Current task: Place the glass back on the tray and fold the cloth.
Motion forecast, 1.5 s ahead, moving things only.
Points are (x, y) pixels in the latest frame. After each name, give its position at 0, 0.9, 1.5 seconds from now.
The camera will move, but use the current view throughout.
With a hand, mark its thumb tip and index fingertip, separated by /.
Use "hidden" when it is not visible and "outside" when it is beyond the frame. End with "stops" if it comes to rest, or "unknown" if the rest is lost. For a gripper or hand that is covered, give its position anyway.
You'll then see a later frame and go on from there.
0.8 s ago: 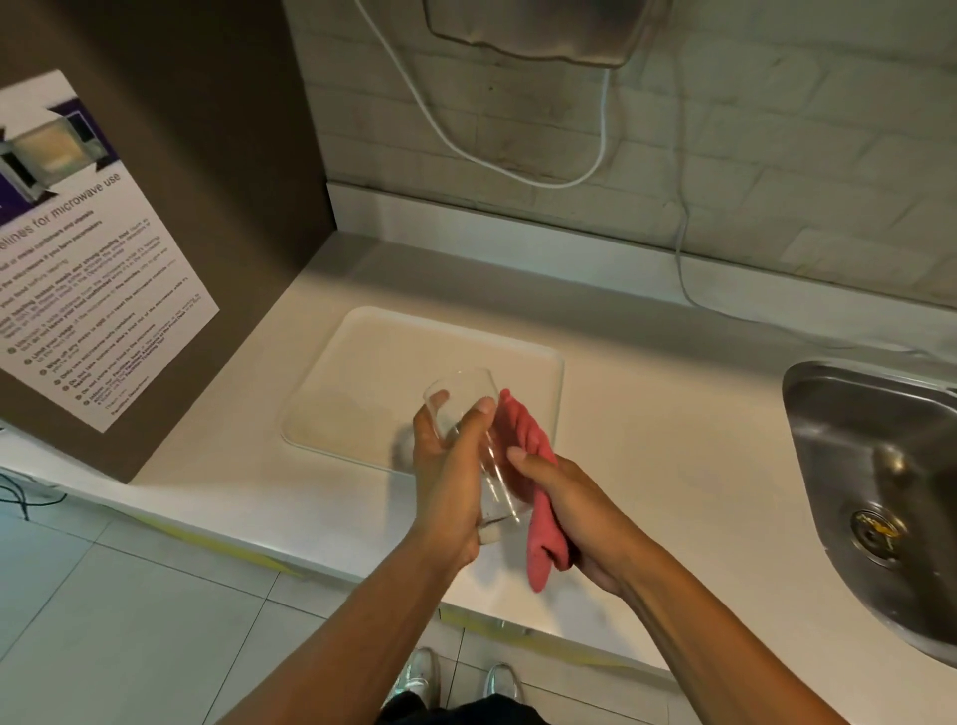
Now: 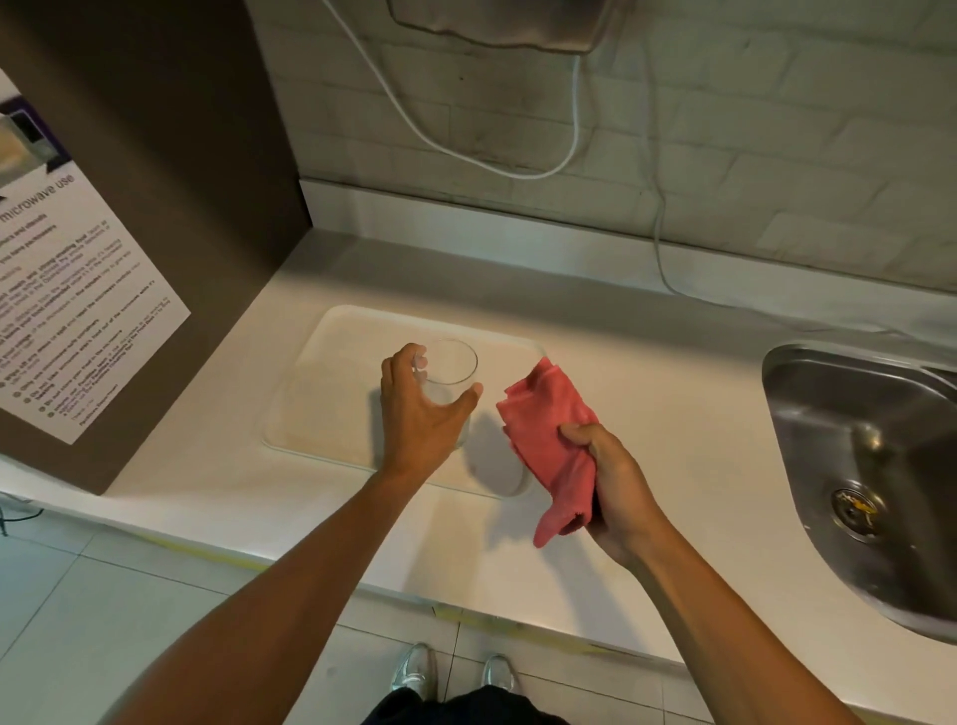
red cloth: (552, 445) (561, 483) (572, 445)
left hand: (478, 387)/(420, 351) (557, 455)/(561, 440) (557, 402)/(559, 398)
right hand: (560, 432)/(533, 419) (590, 446)/(588, 441) (599, 398)/(596, 398)

